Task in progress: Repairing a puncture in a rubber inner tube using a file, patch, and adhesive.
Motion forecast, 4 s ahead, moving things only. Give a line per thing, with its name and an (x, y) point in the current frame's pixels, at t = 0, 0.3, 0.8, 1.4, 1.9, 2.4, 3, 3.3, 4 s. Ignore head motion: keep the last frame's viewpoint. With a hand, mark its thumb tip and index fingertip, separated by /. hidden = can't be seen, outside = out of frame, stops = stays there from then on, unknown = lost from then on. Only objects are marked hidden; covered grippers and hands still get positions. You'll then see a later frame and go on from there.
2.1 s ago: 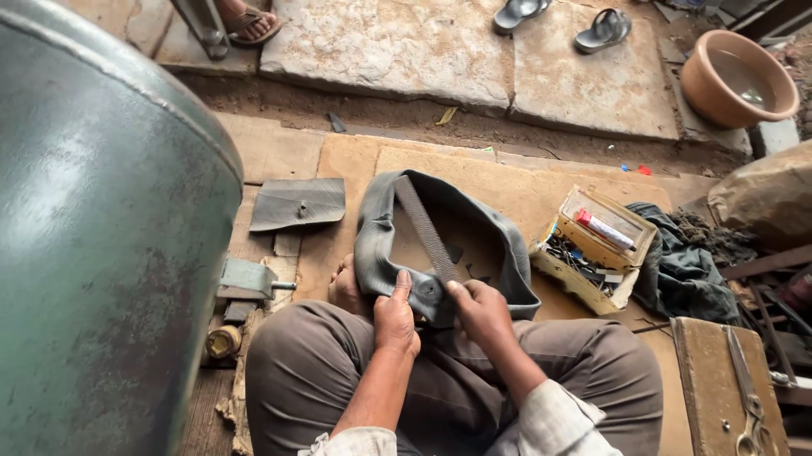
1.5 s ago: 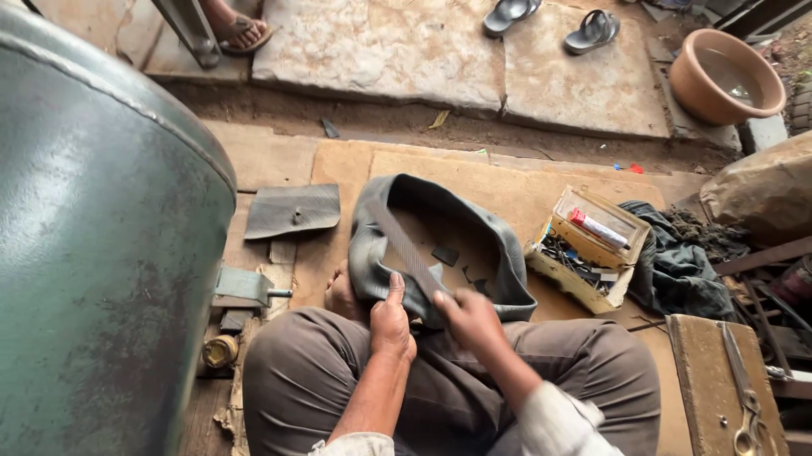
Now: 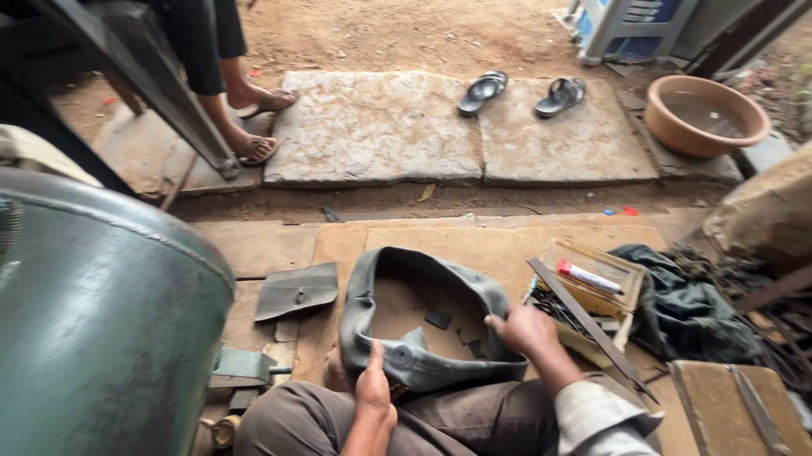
grey rubber inner tube: (429, 320) (423, 321) (427, 284) (440, 281) (439, 285) (436, 287) (428, 276) stops
left hand: (376, 346)/(393, 351) (393, 356)/(390, 380) (366, 340)/(363, 355) (365, 312)/(337, 306) (363, 313)/(353, 320) (366, 313)/(355, 308) (389, 297)/(374, 285) (412, 345)/(395, 331) (415, 330)/(400, 300)
right hand: (488, 321)/(511, 326) (486, 348)/(495, 339) (490, 247)/(490, 237) (457, 321)/(454, 294) (448, 336)/(445, 324) (449, 327)/(461, 322) (429, 334)/(447, 332) (430, 359)/(437, 347) (433, 337)/(449, 326)

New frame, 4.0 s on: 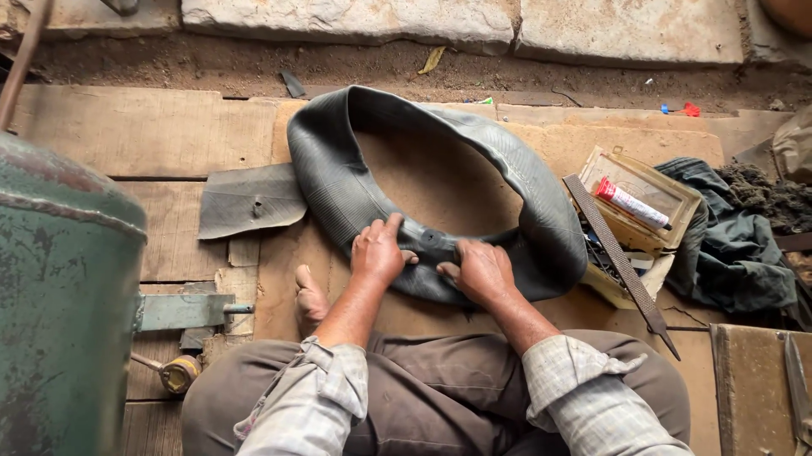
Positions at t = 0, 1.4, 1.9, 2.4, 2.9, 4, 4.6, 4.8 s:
grey rubber inner tube: (436, 198) (444, 201) (449, 202) (448, 204) (449, 206) (448, 206) (455, 202) (455, 202)
left hand: (415, 258)/(398, 221) (418, 255)/(419, 236) (419, 257)/(415, 245) (413, 250)/(415, 245) (419, 255)/(412, 251) (416, 255)/(415, 237) (416, 248)/(413, 243) (415, 248)/(411, 243)
right hand: (438, 271)/(459, 257) (445, 263)/(448, 249) (441, 264)/(440, 249) (434, 274)/(436, 243) (438, 268)/(439, 247) (442, 255)/(446, 246) (441, 254)/(445, 240) (445, 262)/(446, 241)

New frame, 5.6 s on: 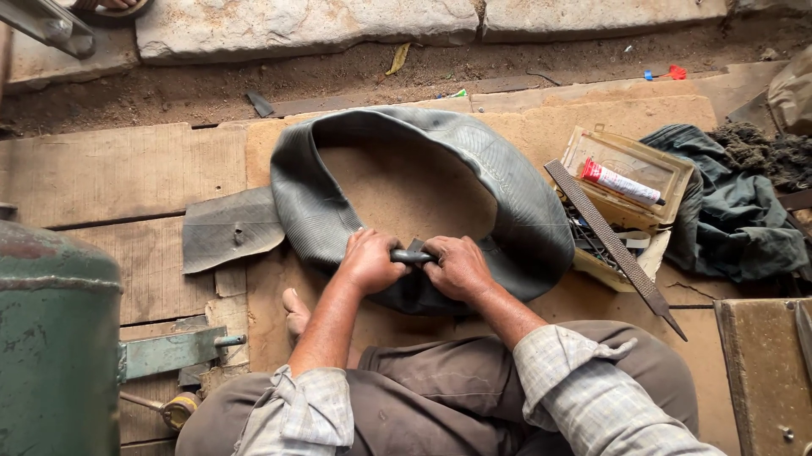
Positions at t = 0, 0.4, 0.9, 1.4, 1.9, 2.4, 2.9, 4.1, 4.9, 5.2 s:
left hand: (404, 269)/(398, 255) (400, 264)/(400, 253) (405, 265)/(403, 255) (402, 273)/(405, 255) (402, 274)/(406, 260) (393, 277)/(400, 264) (388, 267)/(387, 261) (407, 266)/(395, 260) (407, 259)/(392, 248) (397, 261)/(393, 248)
right hand: (425, 265)/(426, 260) (427, 270)/(423, 258) (418, 279)/(423, 261) (422, 280)/(424, 260) (421, 285)/(417, 257) (418, 282)/(418, 264) (418, 277)/(417, 256) (416, 274)/(425, 263) (423, 256)/(429, 253) (422, 265)/(428, 249)

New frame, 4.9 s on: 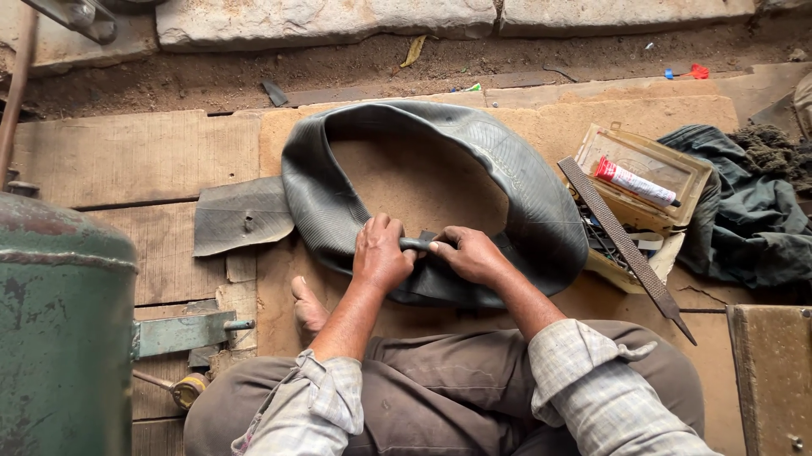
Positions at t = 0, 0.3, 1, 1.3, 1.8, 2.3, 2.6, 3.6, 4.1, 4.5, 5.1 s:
grey rubber inner tube: (435, 204) (433, 202) (432, 198) (434, 200) (436, 197) (437, 202) (433, 201) (432, 213) (430, 222) (428, 213) (429, 213)
right hand: (431, 248)/(437, 245) (429, 257)/(436, 241) (428, 259)/(433, 242) (432, 248)/(436, 237) (432, 242)/(431, 229) (433, 248)/(430, 238) (431, 242)/(432, 236) (430, 254)/(428, 245) (424, 259)/(423, 258) (425, 251)/(420, 250) (429, 251)/(424, 247)

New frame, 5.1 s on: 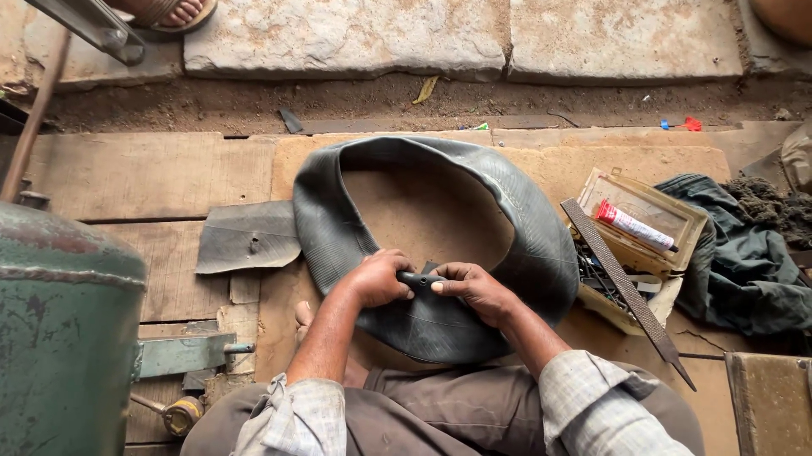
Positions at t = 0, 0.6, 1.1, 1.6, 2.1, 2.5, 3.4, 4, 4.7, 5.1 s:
grey rubber inner tube: (435, 248) (441, 248) (439, 248) (442, 260) (439, 253) (452, 237) (441, 239) stops
left hand: (410, 297)/(413, 274) (415, 298)/(414, 286) (415, 278)/(404, 255) (412, 287)/(382, 294) (404, 264)/(391, 286) (404, 245)/(384, 261) (382, 233)/(333, 245) (373, 231)/(361, 228) (359, 223)/(362, 227) (381, 233)/(358, 245)
right hand: (434, 288)/(428, 283) (435, 291)/(430, 279) (438, 299)/(440, 280) (436, 320)/(441, 297) (434, 354)/(443, 292) (436, 320)/(440, 274) (410, 318)/(405, 287) (425, 272)/(421, 279) (407, 264)/(404, 266) (424, 248)/(426, 251)

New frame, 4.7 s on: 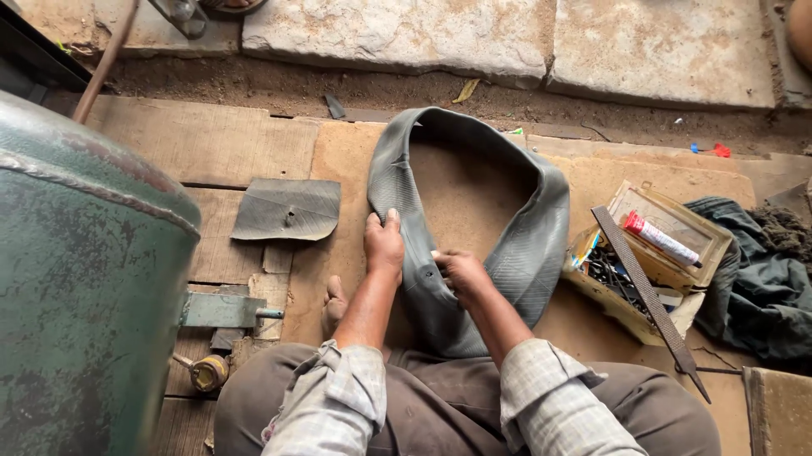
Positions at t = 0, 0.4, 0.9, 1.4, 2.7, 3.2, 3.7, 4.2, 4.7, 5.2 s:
left hand: (392, 207)/(394, 212) (413, 219)/(387, 229) (427, 231)/(404, 242) (427, 221)/(409, 241) (417, 222)/(415, 220) (422, 224)/(419, 223) (427, 230)/(416, 230) (426, 224)/(421, 222) (426, 229)/(419, 228) (426, 223)/(412, 222)
right hand: (433, 254)/(429, 255) (451, 239)/(452, 243) (442, 257)/(439, 260) (439, 263)/(430, 263) (446, 244)/(438, 248) (444, 245)/(443, 246) (443, 247)/(434, 245) (438, 249)/(432, 251) (438, 267)/(425, 264) (432, 260)/(423, 261)

